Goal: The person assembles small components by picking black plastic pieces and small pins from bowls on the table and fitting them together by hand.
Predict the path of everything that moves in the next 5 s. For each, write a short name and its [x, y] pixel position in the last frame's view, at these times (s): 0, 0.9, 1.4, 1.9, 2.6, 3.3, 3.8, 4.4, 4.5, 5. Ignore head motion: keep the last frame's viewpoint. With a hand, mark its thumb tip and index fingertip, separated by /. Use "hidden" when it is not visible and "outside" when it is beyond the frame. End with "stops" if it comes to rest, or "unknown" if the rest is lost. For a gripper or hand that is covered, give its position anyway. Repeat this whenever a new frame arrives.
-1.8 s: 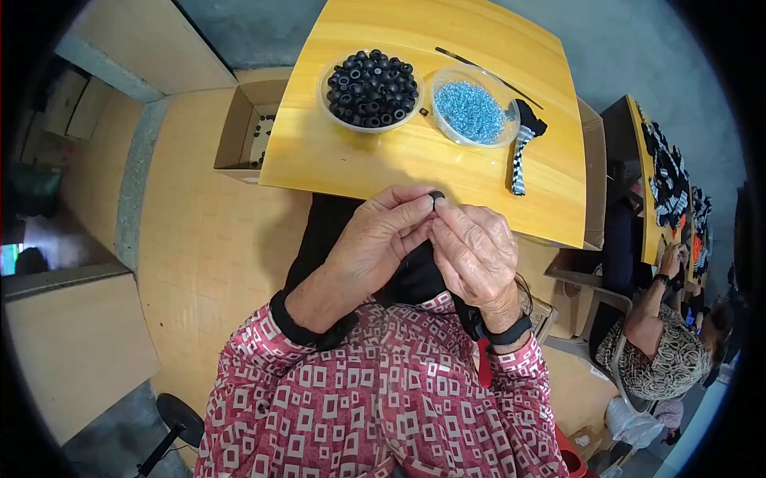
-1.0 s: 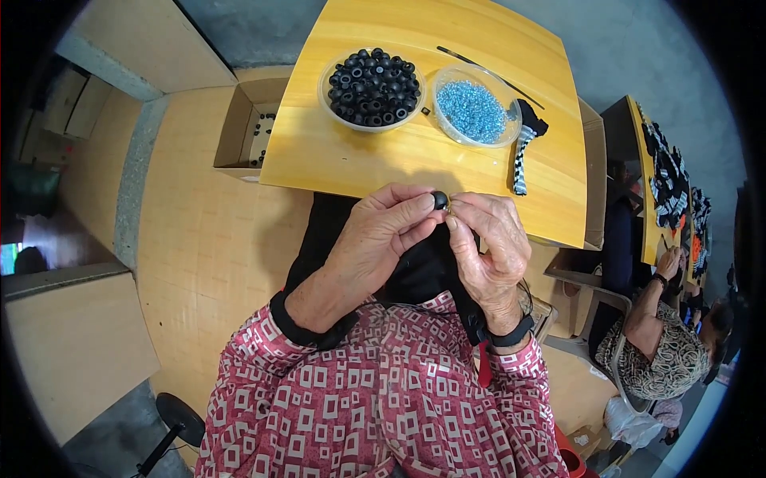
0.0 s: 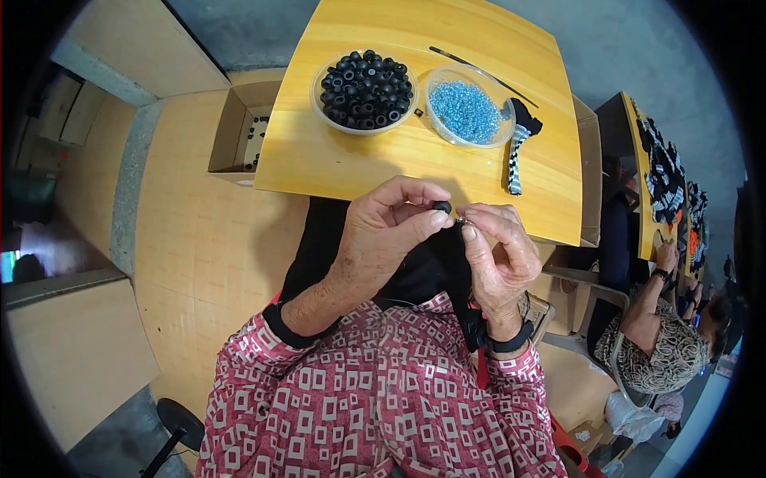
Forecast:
round black plastic cap: [442, 208] [408, 196] [417, 209] [458, 213] [450, 227] [442, 224] [449, 228] [431, 229] [426, 226] [401, 191]
small metal spring: [461, 220] [442, 186] [434, 173] [434, 173] [434, 173] [434, 173] [434, 173] [434, 173] [434, 173] hidden
left hand: [441, 221]/[443, 192] [394, 197]/[401, 186] [402, 211]/[409, 200] [438, 220]/[447, 213] [440, 225]/[444, 217] [434, 222]/[436, 217] [440, 232]/[443, 218] [423, 227]/[427, 219] [412, 219]/[417, 214] [383, 190]/[394, 184]
right hand: [464, 228]/[471, 216] [441, 183]/[443, 175] [423, 231]/[430, 199] [456, 227]/[466, 209] [454, 235]/[456, 215] [445, 233]/[449, 215] [451, 241]/[460, 231] [434, 239]/[436, 220] [432, 234]/[432, 214] [431, 167]/[432, 159]

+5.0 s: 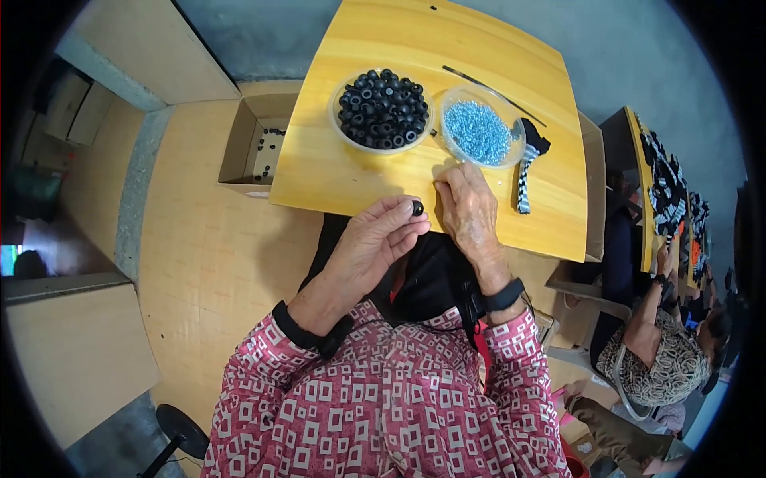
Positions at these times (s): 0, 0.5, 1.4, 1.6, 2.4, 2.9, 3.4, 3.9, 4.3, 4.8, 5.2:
round black plastic cap: [416, 208] [416, 215] [462, 229] [461, 227] [460, 218] [440, 203] [453, 184] [416, 205] [400, 202] stops
small metal spring: hidden hidden [459, 230] [458, 228] [457, 219] [439, 205] [451, 187] [418, 206] [404, 204] stops
tiny blue pin: hidden hidden hidden hidden hidden [487, 122] [507, 130] hidden hidden hidden hidden
left hand: [400, 207]/[410, 202] [403, 213]/[412, 207] [451, 227]/[456, 223] [448, 226]/[456, 221] [445, 218]/[453, 209] [422, 204]/[431, 198] [431, 185]/[448, 176] [395, 207]/[410, 198] [381, 202]/[395, 193] [382, 200]/[398, 189] [380, 199]/[396, 186]
right hand: [444, 184]/[445, 177] [420, 229]/[429, 223] [487, 230]/[487, 221] [539, 161]/[540, 152] [498, 118]/[497, 112] [495, 111]/[486, 103] [514, 134]/[511, 124] [493, 137]/[486, 116] [432, 147]/[435, 119] [434, 182]/[431, 149] [426, 157]/[426, 124]

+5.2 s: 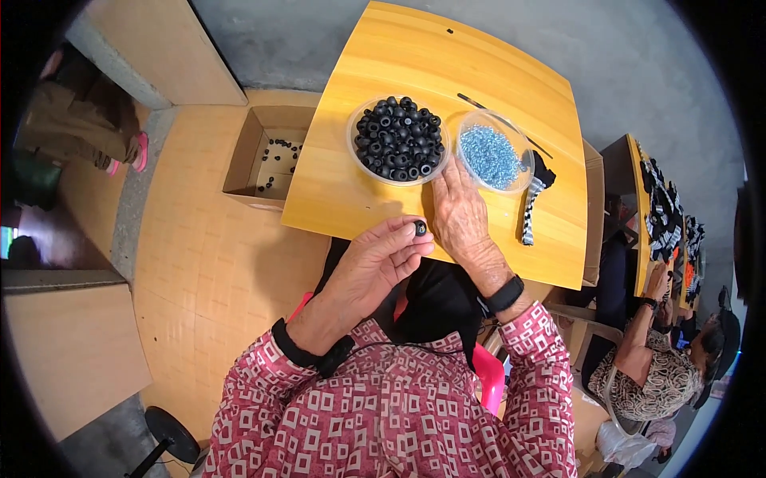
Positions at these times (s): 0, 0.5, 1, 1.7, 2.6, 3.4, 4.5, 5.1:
round black plastic cap: [420, 228] [419, 230] [443, 238] [457, 262] [462, 263] [471, 263] [466, 262] [464, 260]
small metal spring: [421, 229] [421, 231] [445, 239] hidden hidden hidden hidden hidden
left hand: [403, 229]/[415, 218] [403, 231]/[415, 224] [428, 239]/[439, 230] [445, 263]/[454, 253] [452, 263]/[459, 256] [461, 265]/[468, 256] [456, 263]/[466, 255] [454, 261]/[462, 253]
right hand: [439, 191]/[440, 162] [452, 208]/[447, 194] [471, 253]/[470, 237] [470, 276]/[474, 265] [471, 278]/[479, 269] [481, 276]/[485, 263] [476, 270]/[479, 261] [474, 268]/[476, 258]

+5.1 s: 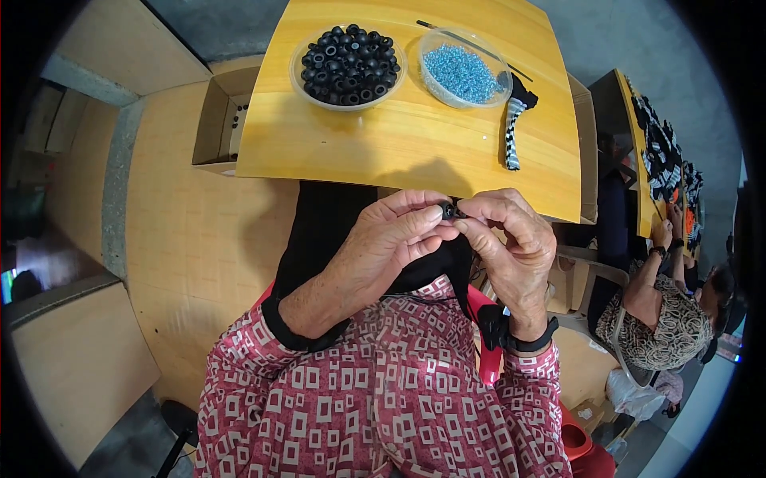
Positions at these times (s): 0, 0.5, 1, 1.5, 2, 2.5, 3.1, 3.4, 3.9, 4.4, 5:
round black plastic cap: [446, 210] [442, 212] [465, 209] [500, 211] [512, 212] [507, 208] [460, 205] [454, 206] [446, 207] [442, 209] [434, 221]
small black plastic plug: [460, 214] [454, 215] [482, 209] [522, 212] [528, 214] [539, 208] [480, 208] [469, 210] [455, 209] [449, 209] [445, 233]
left hand: [429, 213]/[443, 199] [425, 214]/[438, 201] [449, 212]/[461, 198] [486, 211]/[497, 202] [500, 210]/[509, 201] [493, 206]/[502, 196] [445, 203]/[456, 194] [438, 205]/[449, 196] [430, 207]/[440, 199] [430, 209]/[438, 201] [425, 222]/[431, 212]
right hand: [463, 223]/[465, 207] [458, 227]/[460, 211] [485, 222]/[487, 203] [523, 228]/[531, 203] [529, 228]/[537, 211] [540, 219]/[543, 197] [482, 225]/[488, 205] [473, 226]/[476, 207] [461, 224]/[463, 206] [458, 226]/[456, 206] [447, 236]/[449, 227]

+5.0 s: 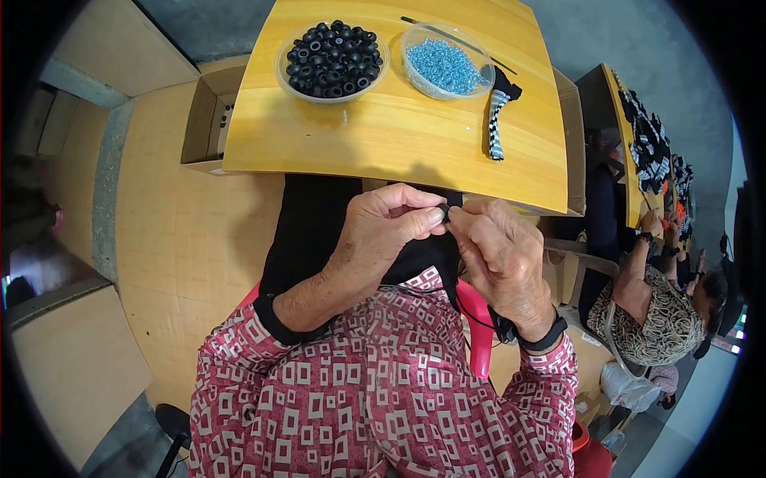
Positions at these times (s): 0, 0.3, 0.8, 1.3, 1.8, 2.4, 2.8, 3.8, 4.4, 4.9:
round black plastic cap: [444, 214] [447, 233] [445, 235] [429, 238] [422, 253] [426, 244] [428, 251] [418, 252] [416, 265] [421, 261]
small black plastic plug: [457, 227] [454, 238] hidden hidden hidden [431, 246] [432, 254] hidden hidden hidden
left hand: [434, 215]/[440, 204] [437, 231]/[446, 220] [437, 232]/[443, 221] [423, 240]/[429, 229] [414, 251]/[420, 243] [419, 245]/[424, 236] [422, 253]/[427, 242] [413, 253]/[416, 243] [409, 271]/[413, 260] [417, 264]/[420, 251]
right hand: [459, 231]/[462, 221] [456, 248]/[464, 240] [462, 248]/[464, 237] [445, 259]/[442, 246] [436, 265]/[429, 262] [433, 259]/[436, 254] [433, 263]/[439, 256] [426, 263]/[429, 252] [423, 278]/[430, 273] [425, 279]/[428, 266]

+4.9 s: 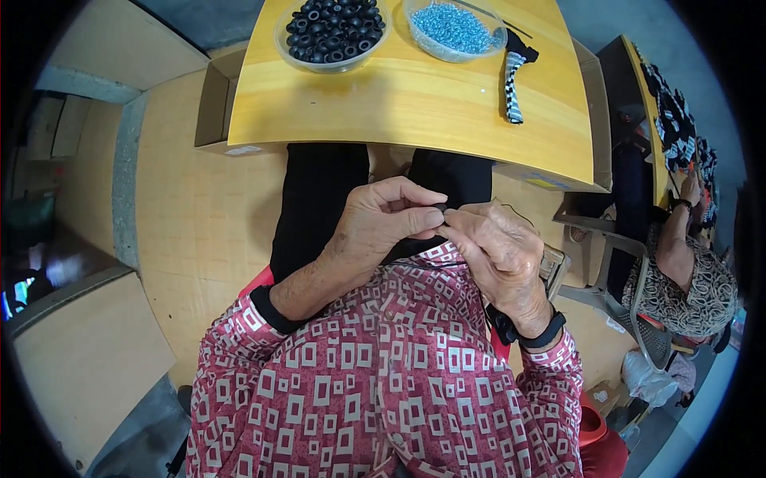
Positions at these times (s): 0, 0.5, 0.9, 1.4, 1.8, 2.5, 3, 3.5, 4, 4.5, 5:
round black plastic cap: [443, 213] [461, 231] [471, 261] [489, 306] [495, 321] [474, 272] [459, 282] [462, 276] [455, 273] stops
small black plastic plug: hidden [471, 238] [477, 266] [500, 319] [508, 336] [501, 301] [474, 294] [476, 289] [465, 283] [470, 274] [465, 275]
left hand: [437, 217]/[441, 200] [453, 239]/[461, 219] [462, 265]/[470, 247] [478, 312]/[488, 289] [482, 326]/[493, 301] [458, 276]/[478, 258] [441, 281]/[458, 265] [444, 276]/[459, 258] [442, 270]/[456, 255] stops
right hand: [449, 237]/[452, 217] [472, 252]/[478, 241] [477, 279]/[486, 270] [502, 324]/[511, 318] [513, 347]/[519, 336] [505, 312]/[513, 299] [474, 302]/[483, 290] [476, 299]/[488, 288] [469, 292]/[478, 282] [472, 282]/[478, 272] [463, 284]/[474, 274]

